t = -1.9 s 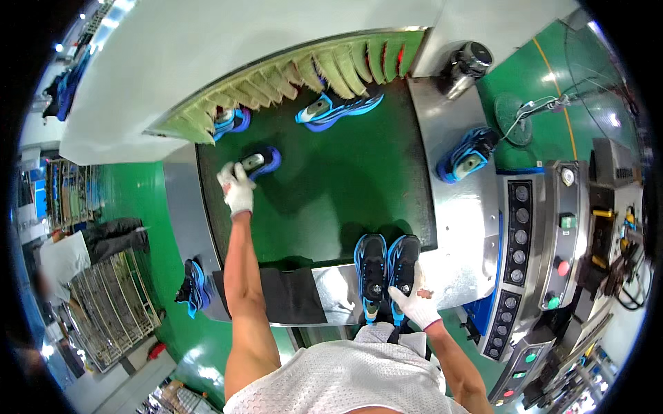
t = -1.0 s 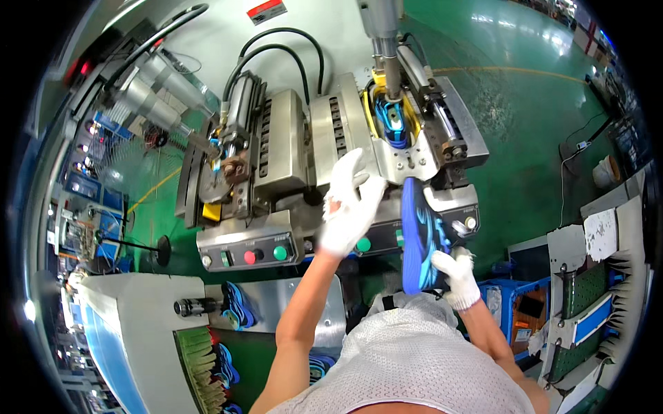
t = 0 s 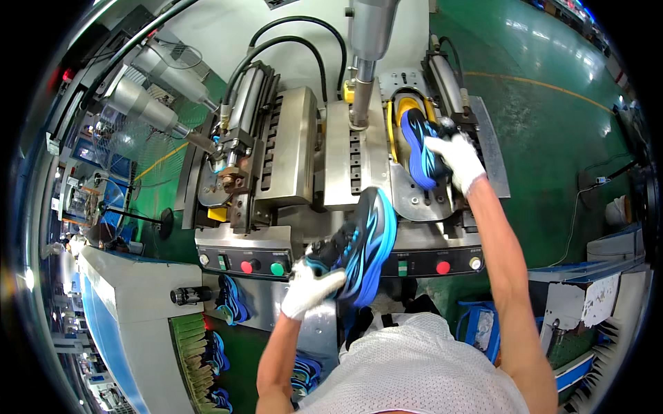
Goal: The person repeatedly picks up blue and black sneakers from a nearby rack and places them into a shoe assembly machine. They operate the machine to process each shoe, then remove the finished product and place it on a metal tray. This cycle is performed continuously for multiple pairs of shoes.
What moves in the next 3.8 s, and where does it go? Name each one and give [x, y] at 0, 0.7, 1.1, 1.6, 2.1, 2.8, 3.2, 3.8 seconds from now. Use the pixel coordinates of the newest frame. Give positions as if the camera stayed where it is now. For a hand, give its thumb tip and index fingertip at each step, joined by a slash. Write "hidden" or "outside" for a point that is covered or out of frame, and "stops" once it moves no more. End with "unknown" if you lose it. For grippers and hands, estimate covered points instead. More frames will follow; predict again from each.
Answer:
blue and black sneaker: [423, 148] [383, 154] [389, 185] hidden hidden hidden hidden hidden
blue and black sneaker: [357, 248] [285, 337] [266, 356] [295, 332] [426, 362] [569, 387] [584, 376] hidden
blue and black sneaker: [307, 368] [307, 368] [307, 368] [288, 348] [396, 343] [591, 339] [593, 324] hidden
left hand: [345, 275]/[340, 255] [307, 336]/[295, 342] [297, 354]/[277, 353] [298, 354]/[283, 352] [387, 362]/[384, 335] [585, 341]/[599, 315] [450, 337]/[448, 330] [209, 353]/[205, 353]
right hand: [428, 139]/[435, 140] [380, 168]/[390, 135] [357, 267]/[339, 239] [311, 337]/[321, 327] [420, 369]/[428, 361] [570, 378]/[568, 385] [513, 342]/[517, 323] [435, 319]/[442, 306]

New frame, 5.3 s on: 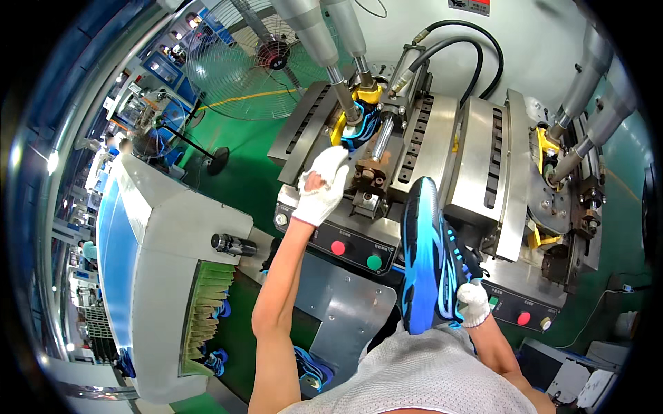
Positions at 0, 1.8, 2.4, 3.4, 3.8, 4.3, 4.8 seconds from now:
blue and black sneaker: [359, 122] [308, 308] [323, 308] [324, 309] [406, 359] outside hidden
blue and black sneaker: [283, 264] [283, 264] [283, 264] [285, 262] [385, 335] [527, 412] [575, 411]
blue and black sneaker: [433, 257] [392, 132] [356, 147] [360, 125] stops
left hand: [345, 170]/[346, 155] [329, 319]/[311, 317] [338, 311]/[323, 310] [294, 276]/[278, 267] [374, 358]/[360, 344] outside/[518, 395] outside/[570, 409]
right hand: [454, 294]/[447, 257] [382, 123]/[390, 123] [347, 141]/[362, 121] [334, 325]/[344, 313] [406, 373]/[420, 358] outside unknown

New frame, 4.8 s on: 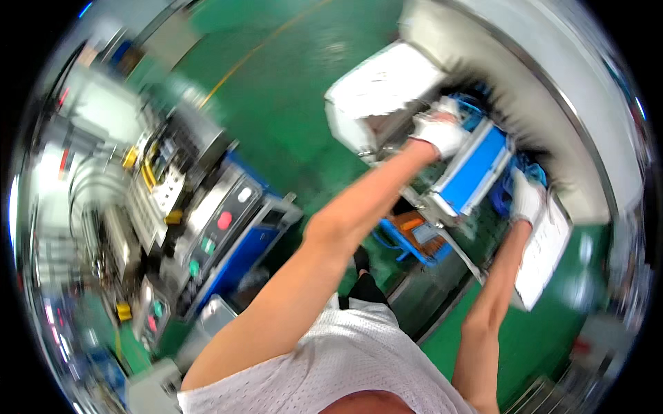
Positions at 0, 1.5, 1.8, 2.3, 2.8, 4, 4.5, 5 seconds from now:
blue and black sneaker: hidden hidden hidden [122, 182] [171, 156] [221, 340] [221, 339] [189, 363]
blue and black sneaker: [521, 184] hidden [475, 172] [475, 172] [475, 172] hidden hidden hidden
blue and black sneaker: [463, 111] hidden hidden [496, 117] [496, 117] hidden hidden hidden
blue and black sneaker: hidden outside [223, 372] [195, 263] [262, 211] [181, 126] [154, 141] [154, 141]
left hand: [466, 138]/[451, 121] outside [209, 376]/[211, 376] [139, 226]/[126, 216] [175, 150]/[168, 159] [233, 332]/[238, 344] [226, 332]/[227, 341] [193, 359]/[195, 364]
right hand: [519, 174]/[528, 178] [239, 351]/[231, 339] [233, 376]/[227, 366] [202, 273]/[205, 260] [281, 241]/[278, 229] [179, 133]/[185, 122] [213, 253]/[186, 239] [268, 258]/[251, 236]

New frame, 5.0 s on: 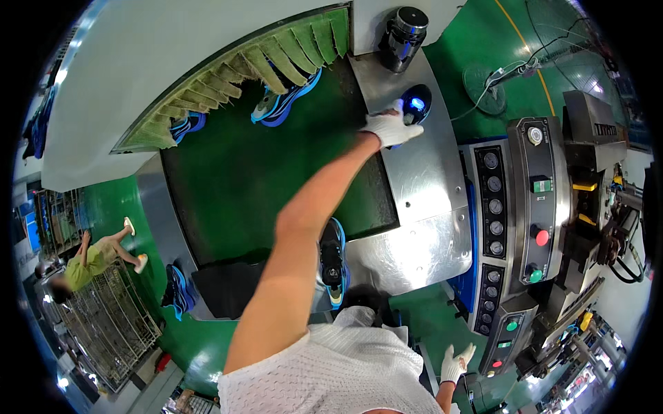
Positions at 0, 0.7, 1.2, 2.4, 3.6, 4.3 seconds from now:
blue and black sneaker: [618, 209] [618, 209] [618, 209] [600, 182] [409, 233] [359, 280]
blue and black sneaker: [285, 98] [320, 179] [485, 296] [552, 315] [586, 168] [597, 191]
left hand: [412, 121]/[391, 97] [321, 176]/[303, 152] [457, 261]/[481, 248] [602, 179]/[603, 141] [408, 250]/[396, 236] [326, 243]/[311, 221]
right hand: [454, 348]/[474, 344] [443, 311]/[456, 301] [503, 297]/[480, 286] [536, 335]/[538, 323] [590, 151]/[589, 152] [471, 260]/[496, 235]

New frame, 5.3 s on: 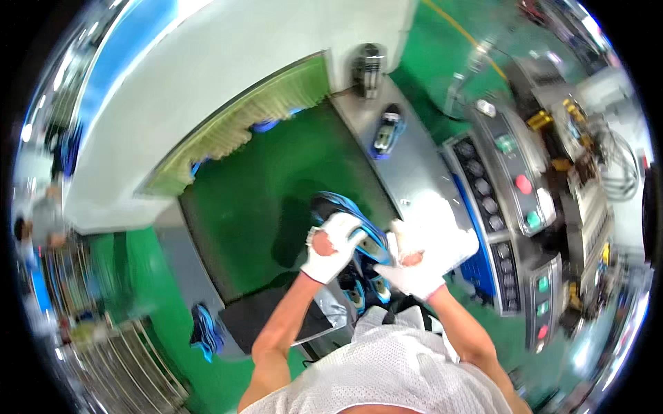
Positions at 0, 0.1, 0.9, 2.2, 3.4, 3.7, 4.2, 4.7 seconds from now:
blue and black sneaker: [598, 272] [598, 272] [598, 272] [598, 272] [570, 255] [585, 274] [482, 269] [407, 231]
blue and black sneaker: [350, 226] [390, 226] [548, 347] [549, 348] [525, 354] [563, 344] [578, 255] [582, 269]
left hand: [336, 220]/[331, 214] [403, 245]/[401, 237] [580, 299]/[591, 283] [580, 296]/[589, 279] [572, 261]/[571, 250] [586, 270]/[586, 262] [454, 284]/[452, 264] [415, 253]/[389, 256]
right hand: [390, 272]/[409, 234] [403, 264]/[421, 229] [535, 363]/[537, 346] [532, 359]/[529, 356] [513, 365]/[507, 362] [547, 352]/[548, 349] [571, 248]/[570, 253] [586, 256]/[590, 261]

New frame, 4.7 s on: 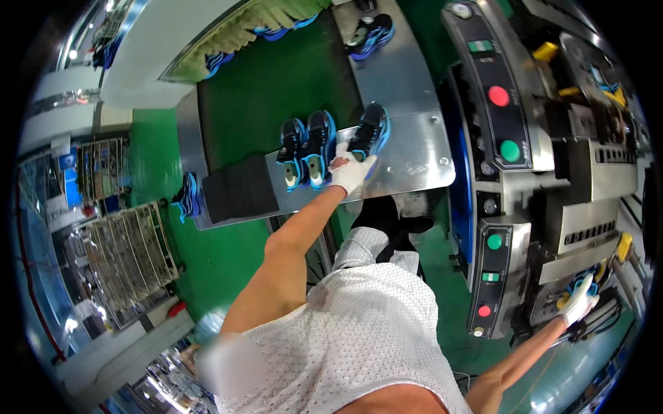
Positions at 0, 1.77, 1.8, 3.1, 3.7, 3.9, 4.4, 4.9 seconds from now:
blue and black sneaker: [319, 148] [396, 387] [393, 393] hidden hidden hidden hidden hidden
blue and black sneaker: [368, 132] [354, 413] [347, 412] hidden hidden hidden hidden hidden
blue and black sneaker: [604, 81] [604, 81] [604, 81] [604, 81] [604, 81] [604, 81] [604, 81] [586, 90]
blue and black sneaker: [580, 289] hidden hidden [599, 307] stops
blue and black sneaker: [283, 28] [283, 28] [283, 28] [283, 28] [309, 53] [316, 86] [479, 149] [530, 259]
left hand: [375, 160]/[351, 158] [383, 375]/[410, 380] [380, 386]/[404, 393] [289, 74]/[293, 61] [306, 59]/[301, 43] [310, 84]/[303, 72] [495, 91]/[513, 57] [579, 98]/[580, 72]
right hand: [592, 278]/[594, 289] [348, 384]/[352, 381] [340, 392]/[343, 391] [426, 264]/[443, 265] [417, 246]/[432, 244] [392, 194]/[406, 190] [478, 175]/[484, 161] [521, 299]/[533, 275]

